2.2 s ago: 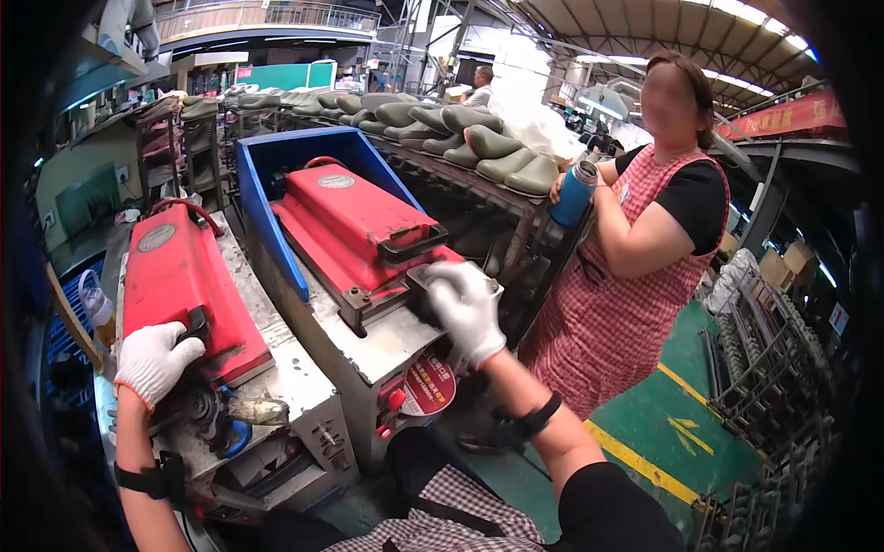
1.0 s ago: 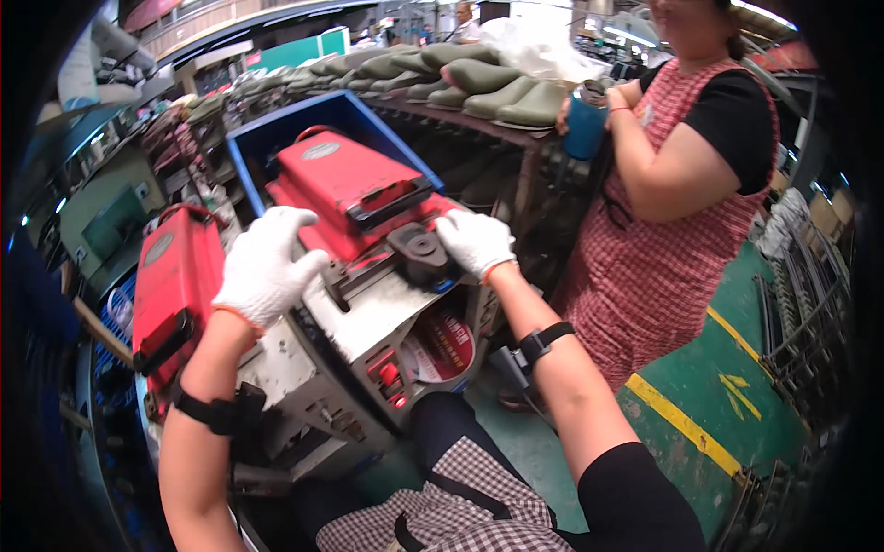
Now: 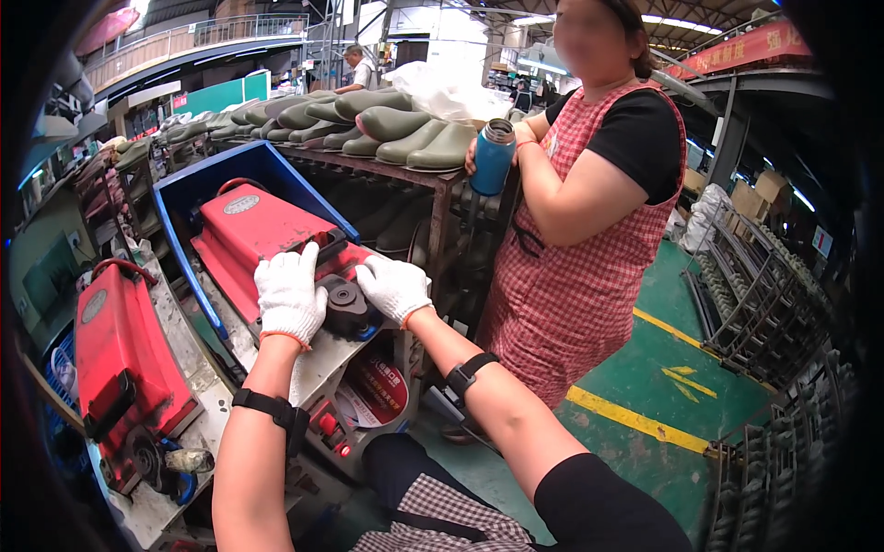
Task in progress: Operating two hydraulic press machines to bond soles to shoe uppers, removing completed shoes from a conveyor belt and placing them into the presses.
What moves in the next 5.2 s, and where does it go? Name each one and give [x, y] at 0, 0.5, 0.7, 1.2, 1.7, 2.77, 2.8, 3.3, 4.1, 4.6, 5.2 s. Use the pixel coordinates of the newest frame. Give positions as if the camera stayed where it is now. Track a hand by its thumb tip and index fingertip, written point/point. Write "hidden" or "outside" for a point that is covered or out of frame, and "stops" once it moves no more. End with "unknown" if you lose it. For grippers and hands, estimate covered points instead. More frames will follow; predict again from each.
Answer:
red press lid with black handle: [265, 235] [265, 235] [265, 235] [265, 235] [265, 235] [265, 235] [265, 235] [265, 235] [269, 235] [289, 170] [310, 109]
left hand: [319, 290]/[311, 246] [304, 289]/[306, 245] [315, 289]/[318, 250] [311, 290]/[303, 236] [309, 302]/[282, 206] [323, 315]/[322, 273] [323, 315]/[322, 274] [320, 314]/[320, 275] [306, 299]/[310, 283] [238, 234]/[239, 194] [211, 148]/[211, 96]
right hand: [361, 270]/[369, 274] [357, 269]/[366, 272] [370, 266]/[375, 267] [356, 271]/[367, 258] [433, 277]/[449, 211] [359, 281]/[364, 281] [359, 281]/[363, 281] [356, 280]/[361, 281] [353, 333]/[353, 302] [301, 283]/[301, 253] [266, 243]/[276, 243]

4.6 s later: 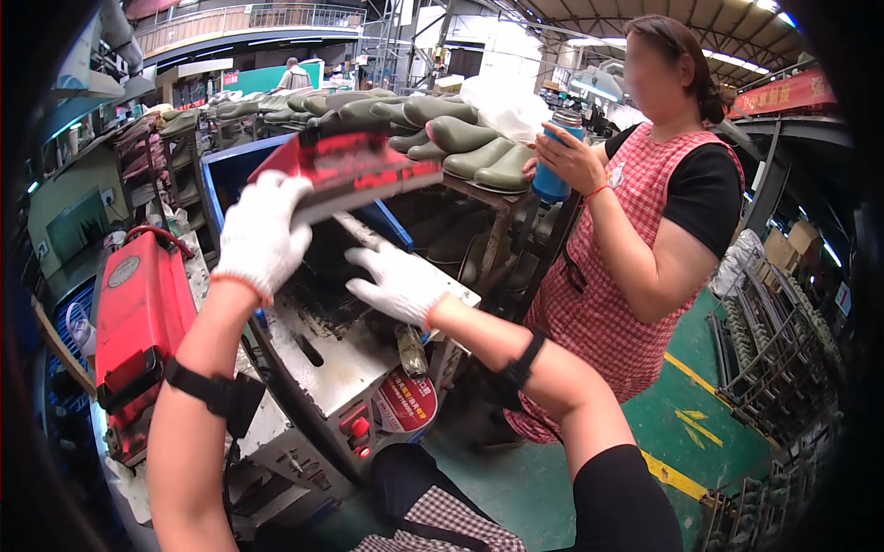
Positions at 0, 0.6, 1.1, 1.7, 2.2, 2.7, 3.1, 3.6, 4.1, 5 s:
red press lid with black handle: [345, 166] [372, 108] [325, 129] [325, 129] [325, 129] [325, 129] [325, 129] [325, 129] [337, 136] [332, 223]
black shoe on green last: hidden [324, 260] [170, 383] hidden hidden hidden hidden hidden hidden hidden
black shoe on green last: hidden hidden hidden hidden hidden hidden hidden [268, 362] [335, 268] hidden
left hand: [297, 228]/[304, 187] [281, 133]/[286, 79] [175, 441]/[200, 401] unknown
right hand: [354, 285]/[356, 254] [317, 238]/[325, 238] [294, 403]/[287, 375] [227, 410]/[219, 397] [249, 393]/[243, 380] [246, 396]/[243, 391] [219, 431]/[193, 417] [286, 369]/[256, 333] [312, 262]/[317, 226] [399, 372]/[391, 357]

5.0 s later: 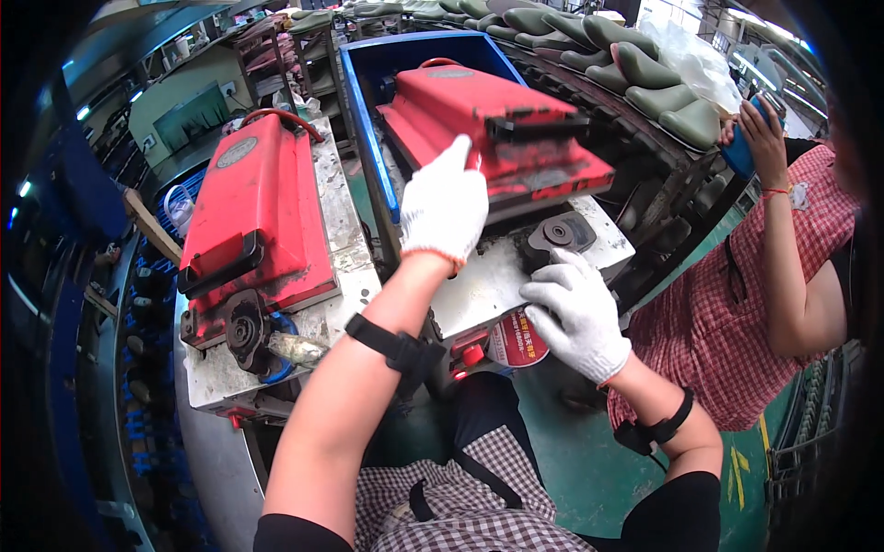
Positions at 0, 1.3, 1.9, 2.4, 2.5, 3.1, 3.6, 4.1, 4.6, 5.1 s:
red press lid with black handle: [483, 127] [464, 138] stops
left hand: [463, 174]/[457, 142] [464, 261]/[460, 230] [172, 392]/[153, 372] [160, 363]/[134, 349] [162, 348]/[133, 329] [283, 263]/[268, 272] [284, 270]/[265, 280] [275, 277]/[251, 290] stops
right hand: [535, 311]/[533, 291] [568, 183]/[557, 158] [603, 176]/[601, 148] [590, 177]/[591, 150] [582, 180]/[582, 149] [322, 329]/[306, 291] [286, 345]/[266, 311] [277, 350]/[259, 320] stops

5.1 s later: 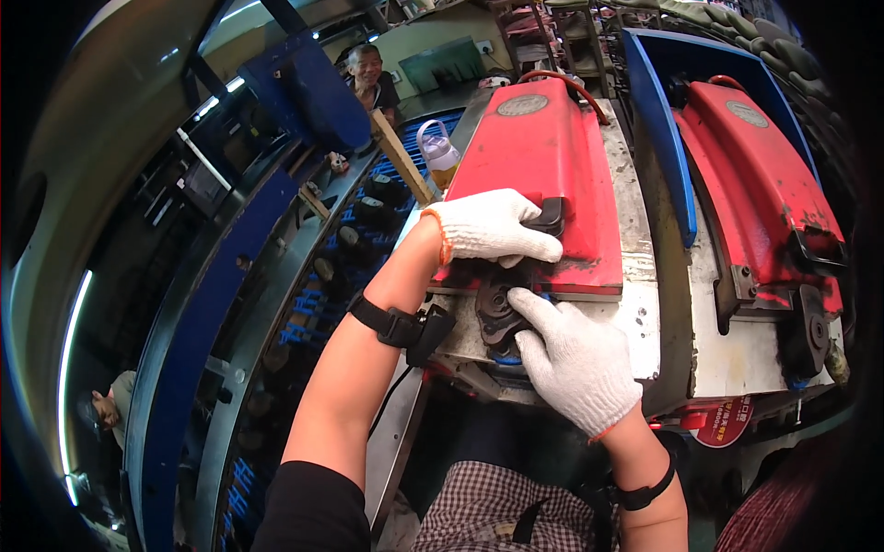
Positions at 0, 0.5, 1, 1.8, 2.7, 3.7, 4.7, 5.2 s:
left hand: [555, 254]/[521, 254] [556, 254]/[524, 253] [555, 255]/[522, 254] [554, 254]/[522, 254] [555, 253]/[525, 254] [556, 254]/[526, 253] [556, 252]/[521, 255] [569, 253]/[540, 252]
right hand: [528, 336]/[524, 297] [530, 336]/[526, 297] [529, 335]/[527, 298] [530, 333]/[528, 297] [530, 332]/[527, 297] [530, 330]/[527, 296] [535, 331]/[529, 299] [450, 385]/[468, 327]

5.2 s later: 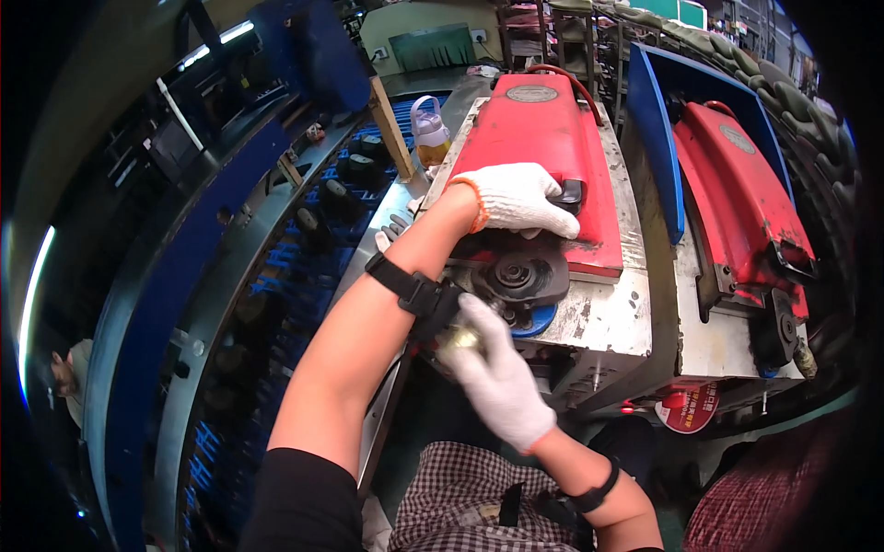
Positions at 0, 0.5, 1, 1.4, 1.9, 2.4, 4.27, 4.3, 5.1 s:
red press lid with black handle: [536, 155] [541, 155] [582, 49] [554, 62] [554, 62] [554, 62] [554, 62] [554, 62] [554, 118]
black shoe on green last: hidden hidden [527, 214] [463, 198] [315, 250] [289, 262] hidden hidden hidden
black shoe on green last: hidden hidden hidden hidden hidden hidden [518, 172] [522, 170] [509, 194]
left hand: [573, 232]/[542, 229] [538, 139]/[533, 114] [505, 84]/[502, 21] [394, 224]/[418, 218] [310, 243]/[304, 243] [294, 259]/[273, 270] [324, 124]/[316, 76] [322, 103]/[309, 56] [559, 64]/[528, 81]
right hand: [454, 354]/[471, 296] [539, 300]/[534, 265] [498, 191]/[529, 140] [521, 160]/[495, 162] [599, 278]/[607, 229] [611, 310]/[626, 267] [528, 140]/[530, 143] [527, 139]/[531, 143] [545, 215]/[551, 200]

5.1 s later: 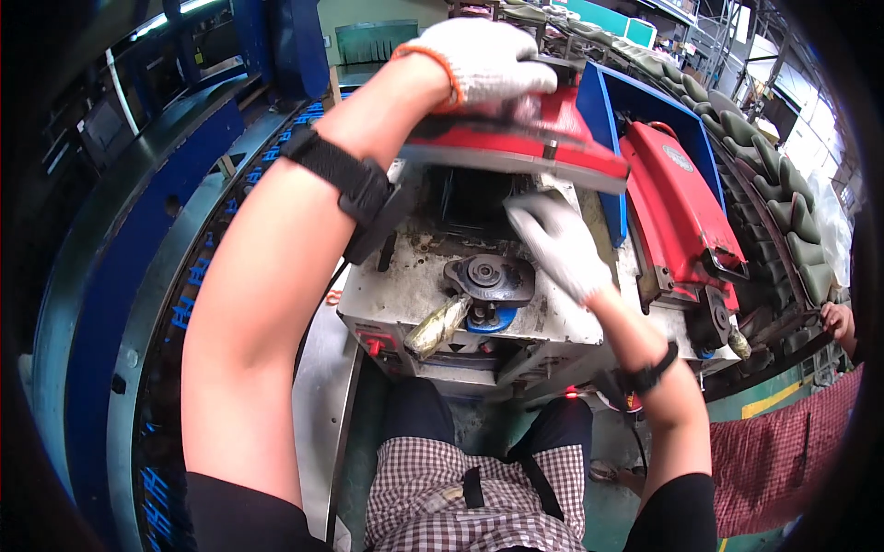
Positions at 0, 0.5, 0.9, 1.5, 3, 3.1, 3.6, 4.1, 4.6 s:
red press lid with black handle: [681, 207] [681, 207] [681, 207] [681, 207] [764, 130] [740, 131] [694, 126] stops
red press lid with black handle: [511, 124] [489, 162] [492, 166] [473, 152] stops
black cam latch with taped lever: [718, 320] [718, 320] [718, 320] [690, 318] [708, 328] [708, 328] [708, 328] [708, 328] hidden
black shoe on green last: hidden hidden hidden hidden [680, 211] [703, 247] [505, 268] [229, 278] [225, 276]
left hand: [557, 86]/[517, 93] [528, 226]/[496, 218] [518, 224]/[489, 217] [633, 250]/[621, 216] [753, 148]/[764, 120] [740, 211]/[758, 147] [483, 339]/[491, 281] [229, 265]/[215, 262] [227, 280]/[200, 289]
right hand: [513, 219]/[515, 204] [449, 334]/[398, 330] [575, 327]/[535, 319] [719, 323]/[724, 312] [698, 196]/[685, 203] [734, 216]/[715, 214] [592, 359]/[596, 329] [564, 287]/[555, 267] [590, 276]/[584, 262]

